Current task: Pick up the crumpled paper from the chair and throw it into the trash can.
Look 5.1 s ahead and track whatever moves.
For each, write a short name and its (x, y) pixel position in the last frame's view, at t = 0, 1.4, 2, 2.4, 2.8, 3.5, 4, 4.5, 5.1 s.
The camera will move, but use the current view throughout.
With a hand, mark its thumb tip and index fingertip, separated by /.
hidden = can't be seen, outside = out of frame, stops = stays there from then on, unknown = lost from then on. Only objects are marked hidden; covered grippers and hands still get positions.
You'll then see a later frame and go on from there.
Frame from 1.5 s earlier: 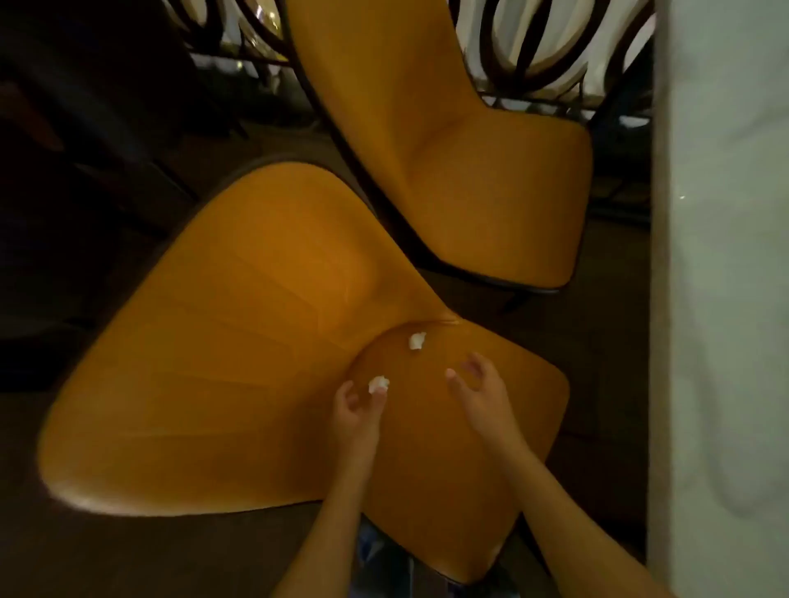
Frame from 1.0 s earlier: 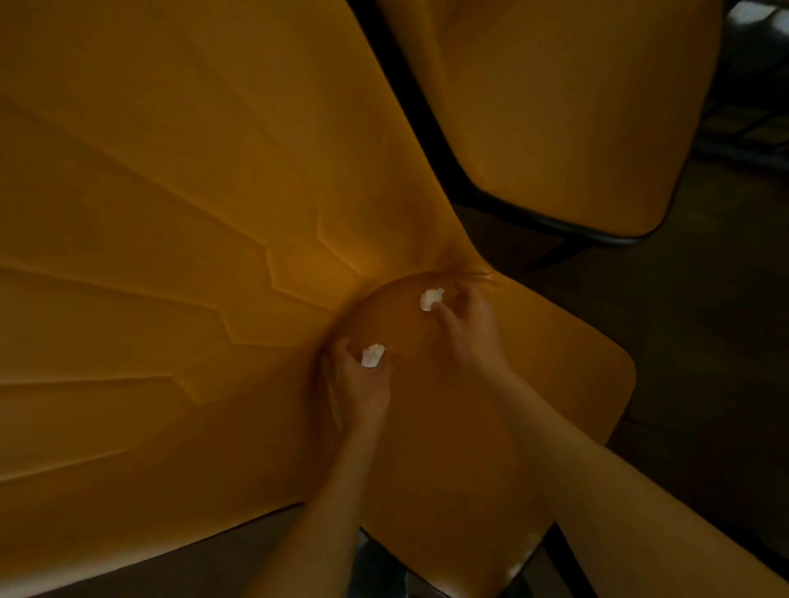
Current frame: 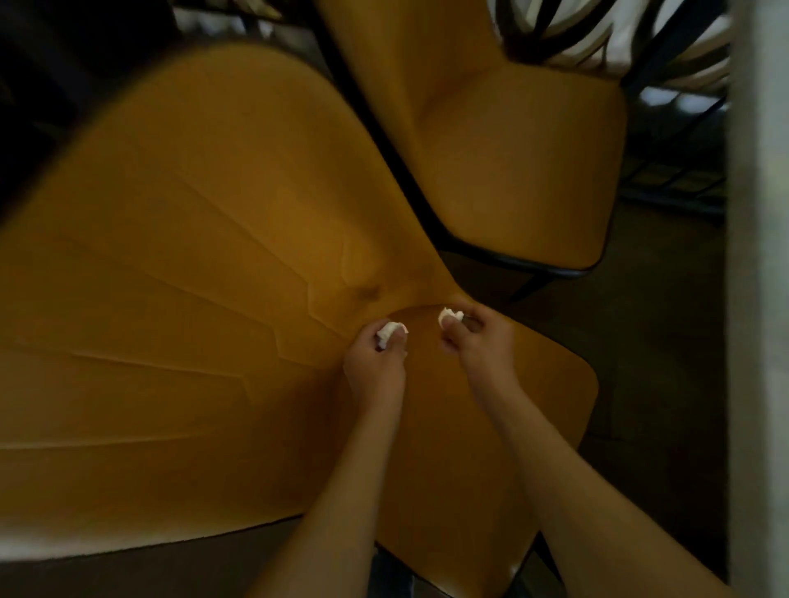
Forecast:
crumpled white paper: (390, 333) hidden hidden hidden hidden outside outside hidden hidden
crumpled white paper: (450, 317) hidden hidden hidden hidden outside outside hidden hidden

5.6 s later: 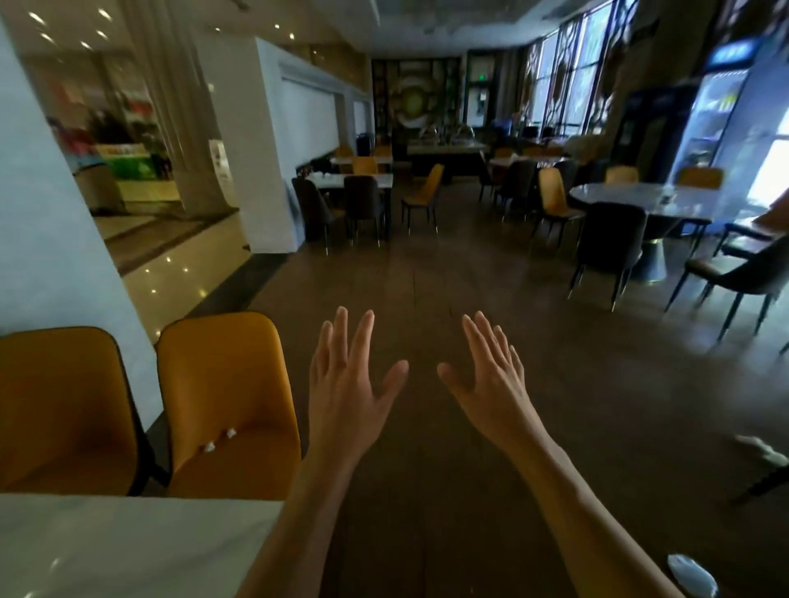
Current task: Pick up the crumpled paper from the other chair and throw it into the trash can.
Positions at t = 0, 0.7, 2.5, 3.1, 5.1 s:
left hand: (406, 362)/(365, 308) (505, 304)/(461, 268) (243, 281)/(203, 289) (180, 357)/(157, 373) (204, 439)/(206, 443)
right hand: (439, 360)/(469, 310) (524, 302)/(539, 264) (249, 285)/(234, 274) (204, 346)/(207, 343) (220, 434)/(220, 432)

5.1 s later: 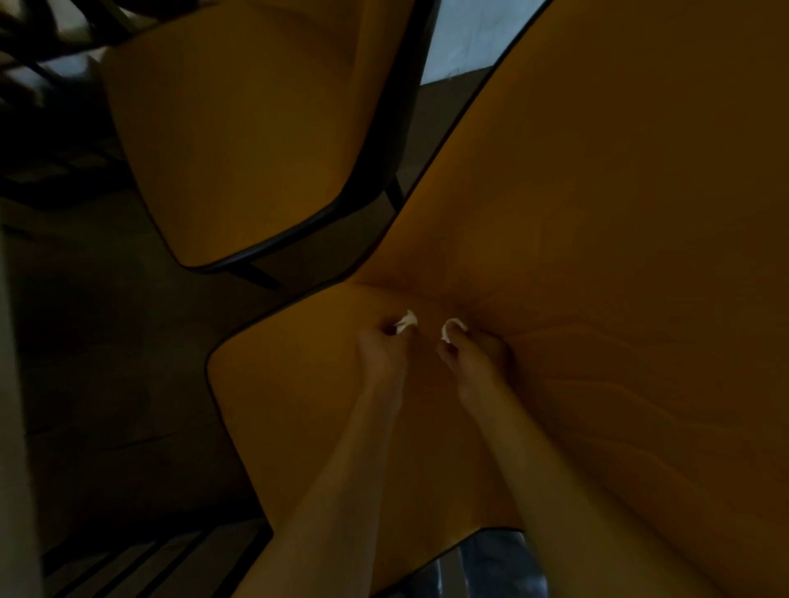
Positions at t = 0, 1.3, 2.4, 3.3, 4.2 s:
crumpled white paper: (406, 323) hidden hidden outside hidden
crumpled white paper: (452, 328) hidden hidden outside hidden

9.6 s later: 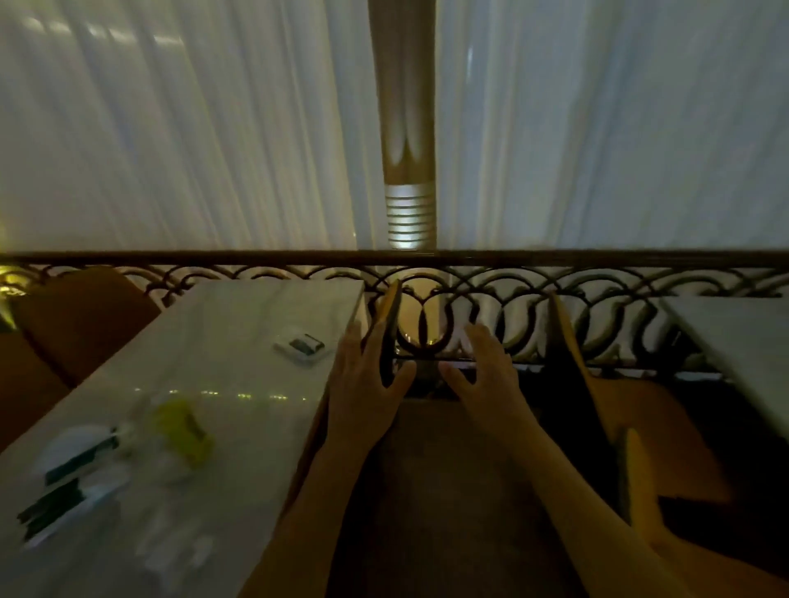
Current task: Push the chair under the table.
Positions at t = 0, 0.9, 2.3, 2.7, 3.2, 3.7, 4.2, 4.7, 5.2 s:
orange padded chair: (672, 549) (672, 549) (684, 580) (674, 571) (698, 583) outside outside outside outside
left hand: (414, 359)/(379, 316) (751, 344)/(754, 311) (645, 465)/(624, 452) (630, 463)/(615, 446) (645, 477)/(615, 451) (712, 502)/(666, 469) outside/(753, 474) outside outside
right hand: (440, 365)/(466, 321) outside (651, 561)/outside (647, 565)/outside outside outside outside outside outside

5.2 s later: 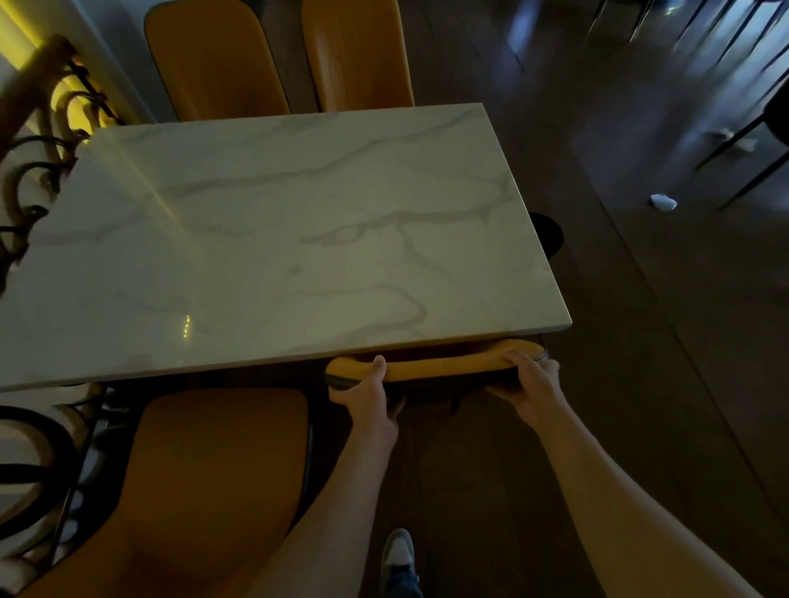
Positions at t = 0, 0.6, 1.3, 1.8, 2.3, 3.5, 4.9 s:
orange padded chair: (434, 370) (439, 392) (437, 439) stops
left hand: (386, 362)/(339, 381) (381, 373)/(330, 377) (504, 519)/(372, 390) outside unknown
right hand: (501, 354)/(527, 351) (515, 367)/(543, 371) (586, 464)/(681, 346) outside/(553, 444) unknown

